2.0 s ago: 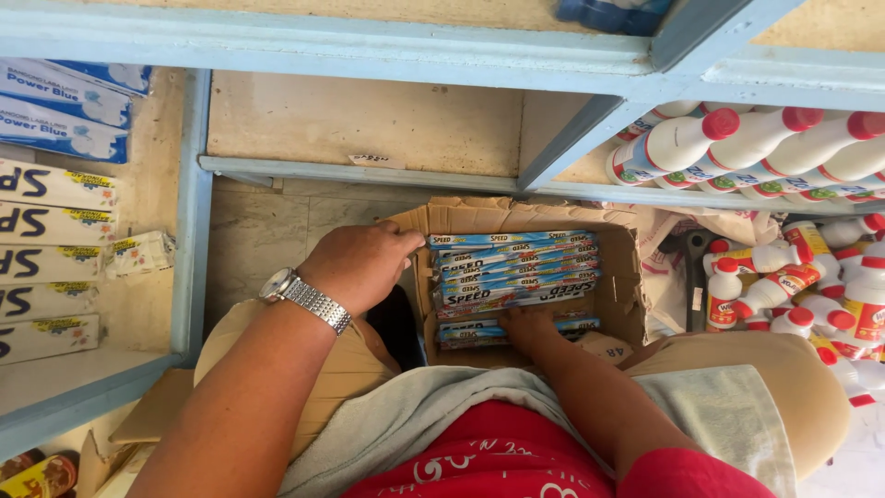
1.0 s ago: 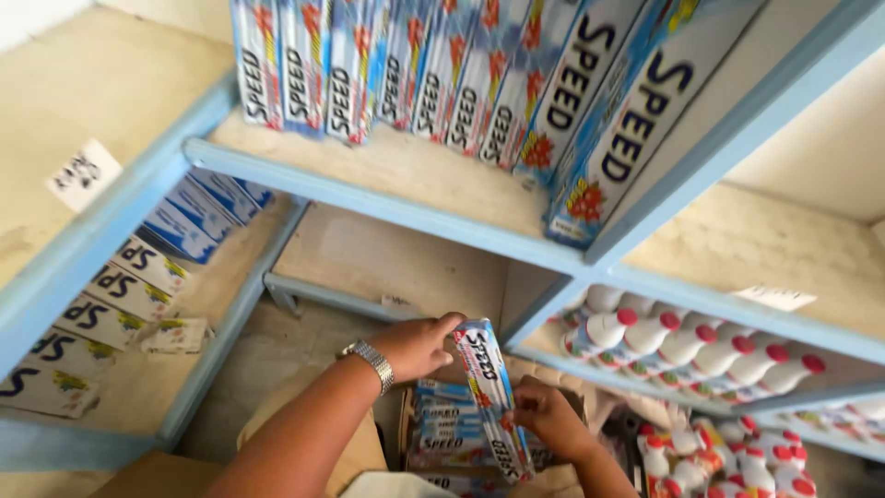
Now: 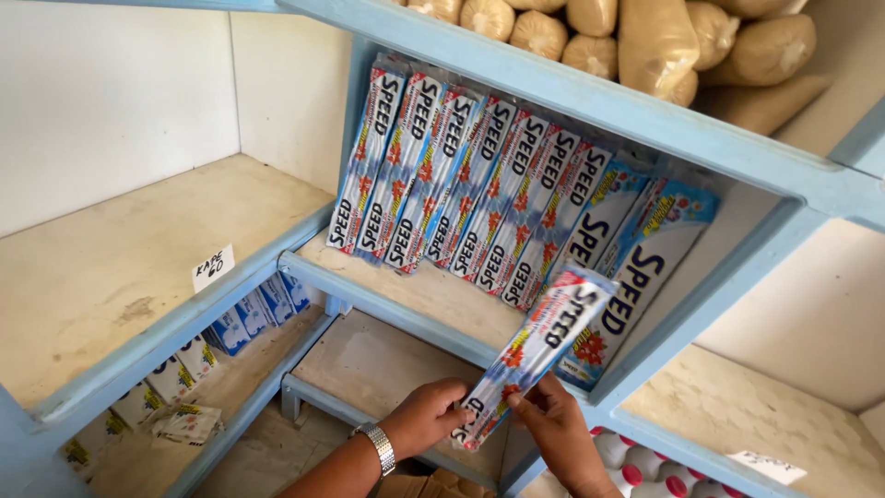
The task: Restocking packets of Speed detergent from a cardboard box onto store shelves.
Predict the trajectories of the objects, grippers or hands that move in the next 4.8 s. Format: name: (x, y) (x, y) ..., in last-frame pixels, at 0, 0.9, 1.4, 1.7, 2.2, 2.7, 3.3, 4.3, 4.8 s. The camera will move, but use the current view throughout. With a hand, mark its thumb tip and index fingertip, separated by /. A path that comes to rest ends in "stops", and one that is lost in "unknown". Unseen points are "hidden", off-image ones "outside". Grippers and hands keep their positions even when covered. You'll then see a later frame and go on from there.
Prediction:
Speed detergent bar packet: (534, 357) (492, 206) (466, 192) (458, 197) (451, 193) (400, 198) stops
left hand: (471, 415)/(470, 406) (431, 358)/(438, 345) (451, 375)/(458, 363) (457, 393)/(463, 380) (457, 400)/(468, 382) (453, 380)/(464, 361) (456, 406)/(458, 400) (448, 424)/(453, 420) (444, 428)/(452, 426)
right hand: (515, 394)/(513, 384) (484, 240)/(484, 241) (472, 230)/(476, 236) (468, 232)/(473, 235) (468, 236)/(494, 201) (477, 386)/(486, 367) outside outside outside

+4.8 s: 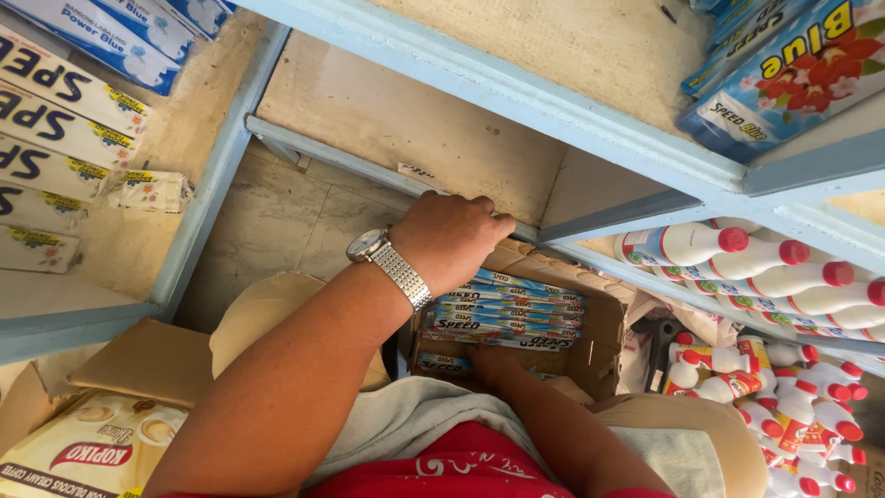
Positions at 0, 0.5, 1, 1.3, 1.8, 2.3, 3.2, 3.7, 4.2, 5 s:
Speed detergent bar packet: (477, 367) (500, 331) (640, 281) outside hidden outside outside outside outside outside
left hand: (479, 241)/(491, 234) (493, 238)/(495, 228) (520, 267)/(539, 241) (535, 268)/(551, 228) (464, 157)/(476, 87) (456, 162)/(463, 68) (468, 157)/(459, 83) (473, 178)/(474, 104) (473, 185)/(483, 110) (484, 152)/(510, 65)
right hand: (469, 367)/(467, 351) (523, 339)/(506, 317) (659, 274)/(667, 228) (862, 226)/outside outside outside outside outside outside (522, 277)/(522, 272)

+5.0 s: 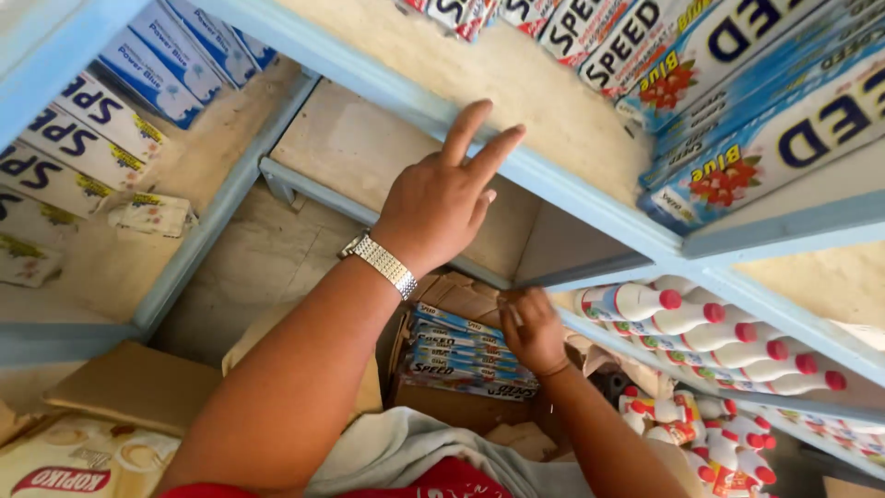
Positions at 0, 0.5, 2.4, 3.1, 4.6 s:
Speed detergent bar packet: (470, 380) (475, 368) (567, 301) (807, 49) outside
left hand: (485, 191)/(514, 127) (473, 178)/(504, 119) (486, 242)/(506, 193) (501, 169)/(507, 129) (509, 156)/(524, 136)
right hand: (503, 305)/(503, 300) (468, 380)/(457, 363) (589, 328)/(591, 305) (732, 65)/(736, 38) outside

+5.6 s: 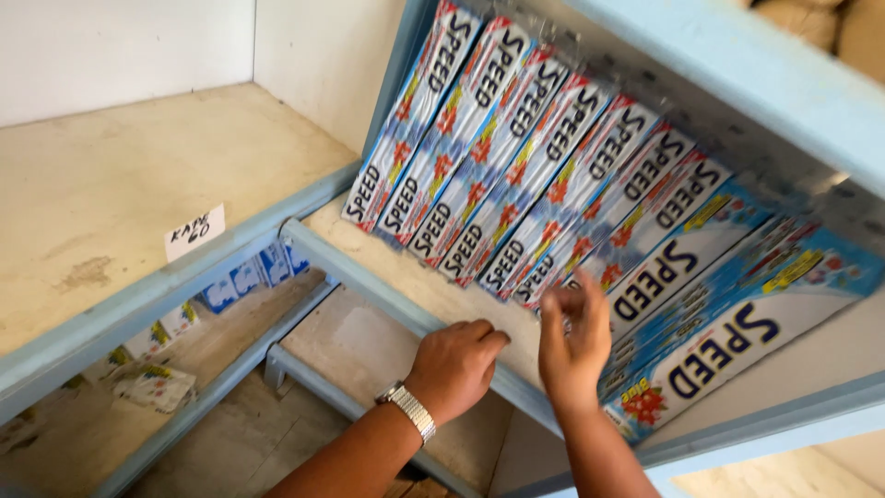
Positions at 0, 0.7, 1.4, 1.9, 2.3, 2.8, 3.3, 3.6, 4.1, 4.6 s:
Speed detergent bar packet: hidden outside outside outside (558, 446) (686, 317) (623, 237) (618, 218) (617, 217) (605, 206)
left hand: (492, 357)/(505, 343) (490, 324)/(506, 317) (500, 322)/(512, 315) (502, 318)/(509, 312) (498, 336)/(506, 328) (511, 359)/(518, 343) (496, 336)/(508, 295) (499, 340)/(516, 315) (500, 335)/(511, 325) (498, 338)/(510, 327)
right hand: (547, 302)/(577, 273) outside outside unknown

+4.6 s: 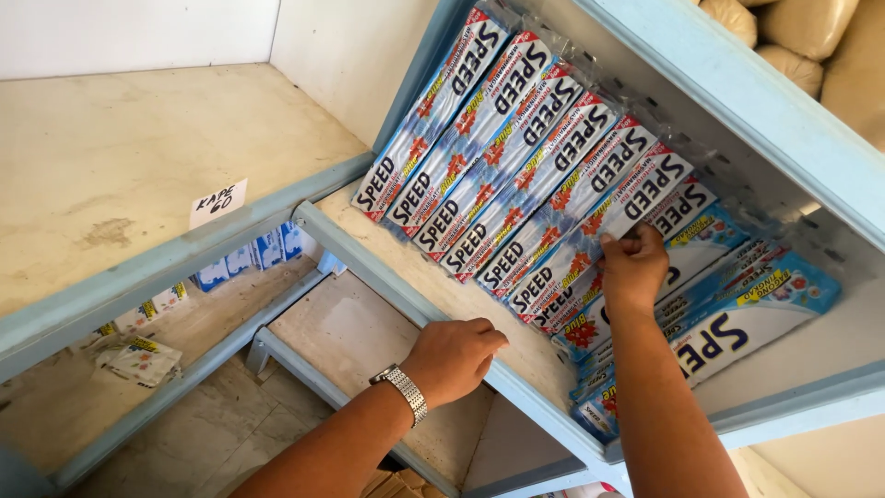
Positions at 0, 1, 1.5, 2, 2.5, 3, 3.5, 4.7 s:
left hand: (489, 356)/(501, 345) (502, 339)/(512, 331) (498, 327)/(510, 323) (505, 332)/(512, 326) stops
right hand: (605, 236)/(619, 228) outside/(437, 481) outside outside outside outside outside outside

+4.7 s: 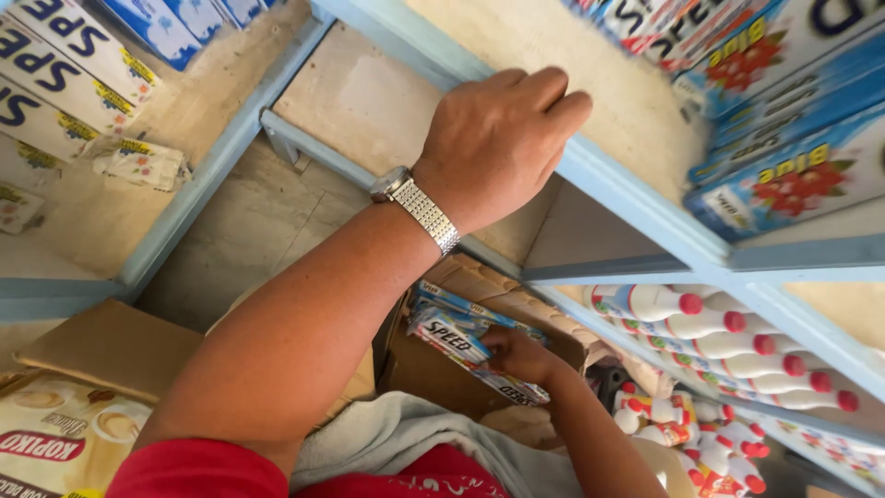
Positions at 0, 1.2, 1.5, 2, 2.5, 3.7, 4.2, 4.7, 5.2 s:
Speed detergent bar packet: (478, 357) outside outside outside outside outside outside stops
left hand: (562, 123)/(573, 109) (561, 127)/(575, 87) (552, 127)/(582, 66) (554, 135)/(572, 115) (550, 142)/(568, 119) (550, 148)/(568, 125) (562, 113)/(578, 98) (551, 102)/(571, 83) (549, 97)/(567, 81)
right hand: (490, 371)/(477, 354) outside outside outside outside outside (559, 275)/(566, 266) (472, 366)/(468, 335) (475, 354)/(464, 335)

